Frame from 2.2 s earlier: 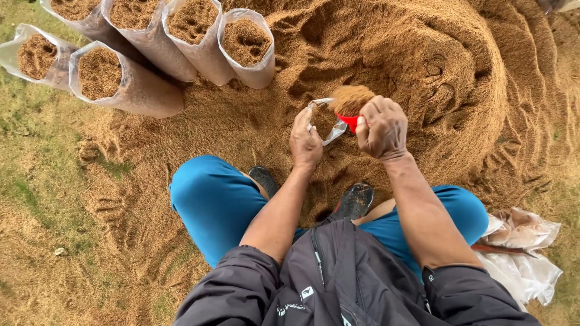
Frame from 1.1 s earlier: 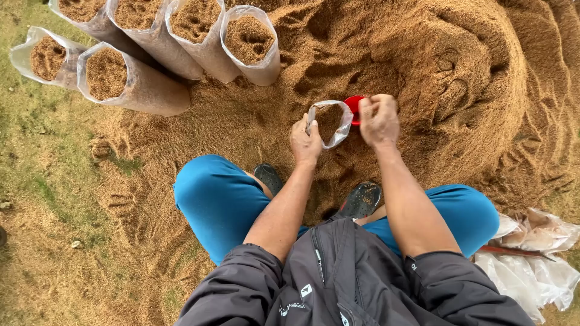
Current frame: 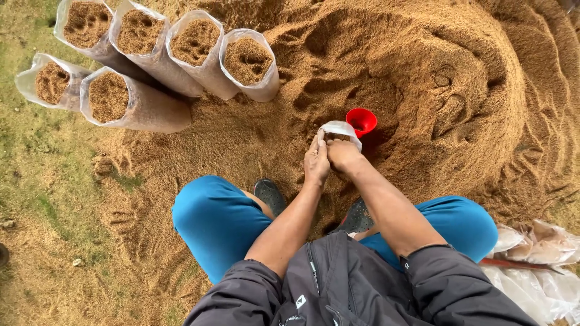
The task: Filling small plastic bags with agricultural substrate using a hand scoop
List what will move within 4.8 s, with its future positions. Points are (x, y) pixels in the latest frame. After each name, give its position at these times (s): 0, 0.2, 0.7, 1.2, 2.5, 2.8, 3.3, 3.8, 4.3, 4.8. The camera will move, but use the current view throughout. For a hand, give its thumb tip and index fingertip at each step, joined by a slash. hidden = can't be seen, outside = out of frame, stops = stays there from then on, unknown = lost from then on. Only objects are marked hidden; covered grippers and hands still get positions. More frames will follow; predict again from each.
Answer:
left hand: (322, 142)/(324, 131) (322, 141)/(324, 129) (327, 143)/(328, 134) (328, 152)/(325, 152) (325, 144)/(313, 132) (322, 146)/(319, 138) stops
right hand: (331, 149)/(331, 151) (331, 142)/(330, 138) (335, 148)/(337, 151) (333, 155)/(340, 135) (331, 149)/(334, 143) (333, 155)/(328, 153) (327, 147)/(326, 144) (332, 149)/(332, 147) (332, 156)/(330, 160) (330, 154)/(327, 148)

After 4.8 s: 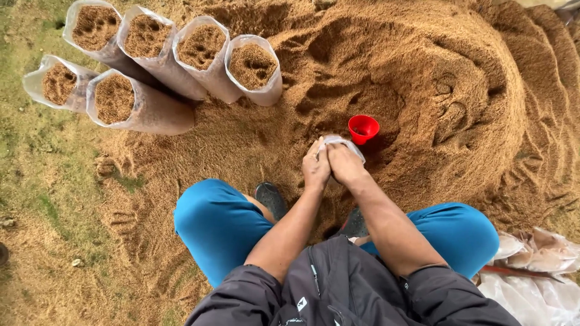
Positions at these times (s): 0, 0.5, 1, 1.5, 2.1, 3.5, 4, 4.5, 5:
red plastic scoop: (363, 129) (363, 129) (363, 129) (363, 129) (363, 129) (365, 106) (372, 115) (363, 117) (340, 153)
small clear plastic bag of substrate: (342, 147) (341, 147) (343, 142) (346, 142) (343, 141) (338, 141) (338, 139) (335, 139) (333, 138)
right hand: (332, 156)/(329, 150) (333, 152)/(332, 150) (334, 154)/(330, 160) (340, 155)/(338, 157) (336, 150)/(335, 149) (372, 112)/(372, 111) (373, 123)/(371, 121) (366, 129)/(369, 130) (345, 153)/(350, 151)

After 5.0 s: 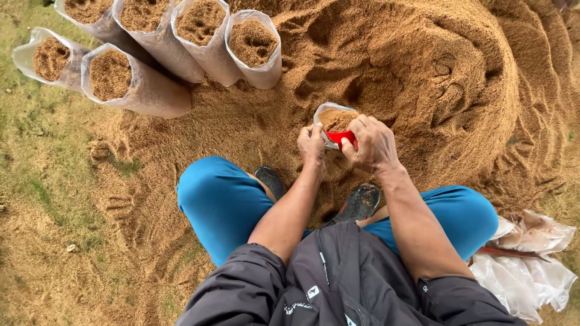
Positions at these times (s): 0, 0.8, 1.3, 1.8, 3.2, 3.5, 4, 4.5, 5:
red plastic scoop: (341, 136) (372, 110) (376, 137) stops
small clear plastic bag of substrate: (333, 122) (334, 125) (335, 121) (341, 123) (348, 129) (347, 133) (345, 132) (347, 132) (342, 129)
left hand: (319, 123)/(319, 128) (324, 130)/(309, 124) (318, 128)/(315, 119) (324, 129)/(324, 117) (328, 129)/(325, 124) (331, 133)/(334, 125) (329, 139)/(326, 131) (332, 131)/(334, 123) (329, 137)/(326, 131)
right hand: (346, 135)/(351, 134) (386, 107)/(384, 113) (333, 131)/(329, 128) (330, 139)/(331, 146) (334, 139)/(335, 133) (336, 154)/(335, 156) (334, 140)/(332, 136) (333, 143)/(334, 145) (331, 134)/(329, 131)

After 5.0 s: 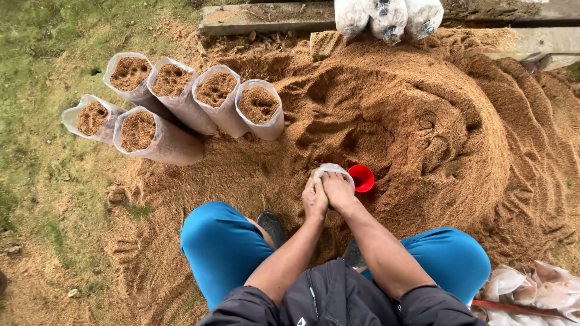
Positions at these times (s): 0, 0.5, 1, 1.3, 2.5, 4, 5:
red plastic scoop: (362, 177) (362, 177) (362, 177) (362, 177) (362, 177) (353, 173) (360, 217)
left hand: (320, 179)/(318, 176) (318, 176)/(317, 171) (321, 178)/(319, 173) (320, 177)/(317, 174) (318, 178)/(318, 174) (314, 172)/(302, 173) (314, 174)/(303, 176)
right hand: (326, 181)/(324, 178) (328, 180)/(327, 178) (328, 181)/(327, 177) (325, 181)/(323, 181) (320, 197)/(317, 194) (364, 190)/(358, 181) (365, 216)/(367, 211)

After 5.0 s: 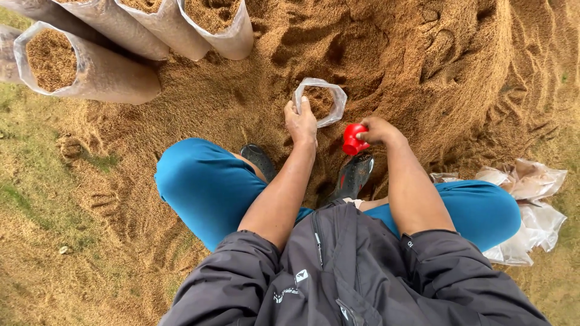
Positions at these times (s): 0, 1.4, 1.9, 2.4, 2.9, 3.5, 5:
red plastic scoop: (355, 139) (365, 89) (331, 105) (342, 86) (356, 80) (331, 71) (331, 71)
small clear plastic bag of substrate: (321, 101) (319, 92) (318, 91) (314, 94) (319, 98) (317, 89) (316, 91)
left hand: (305, 99)/(291, 102) (303, 94)/(294, 89) stops
right hand: (360, 138)/(362, 132) (372, 99)/(374, 96) (339, 96)/(340, 98) (359, 71)/(350, 71) (373, 81)/(367, 82) (314, 115)/(308, 99) (314, 120)/(311, 111)

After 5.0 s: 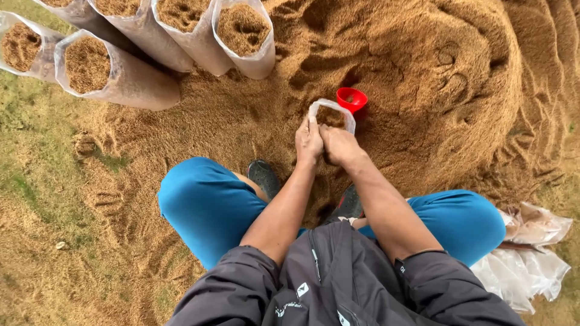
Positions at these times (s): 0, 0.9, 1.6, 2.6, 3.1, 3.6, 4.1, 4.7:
small clear plastic bag of substrate: (332, 118) (331, 124) (330, 121) (330, 128) (347, 142) stops
left hand: (315, 122)/(315, 115) (310, 129)/(309, 120) (319, 130)/(300, 125) (295, 137)/(300, 134) (318, 130)/(327, 138) (329, 135)/(328, 132) (332, 137)/(336, 133) (329, 136)/(331, 128)
right hand: (326, 145)/(324, 136) (326, 135)/(325, 132) (329, 135)/(325, 134) (321, 146)/(322, 146) (329, 151)/(328, 150) (338, 163)/(337, 164) (331, 174)/(338, 138) (336, 176)/(336, 160)

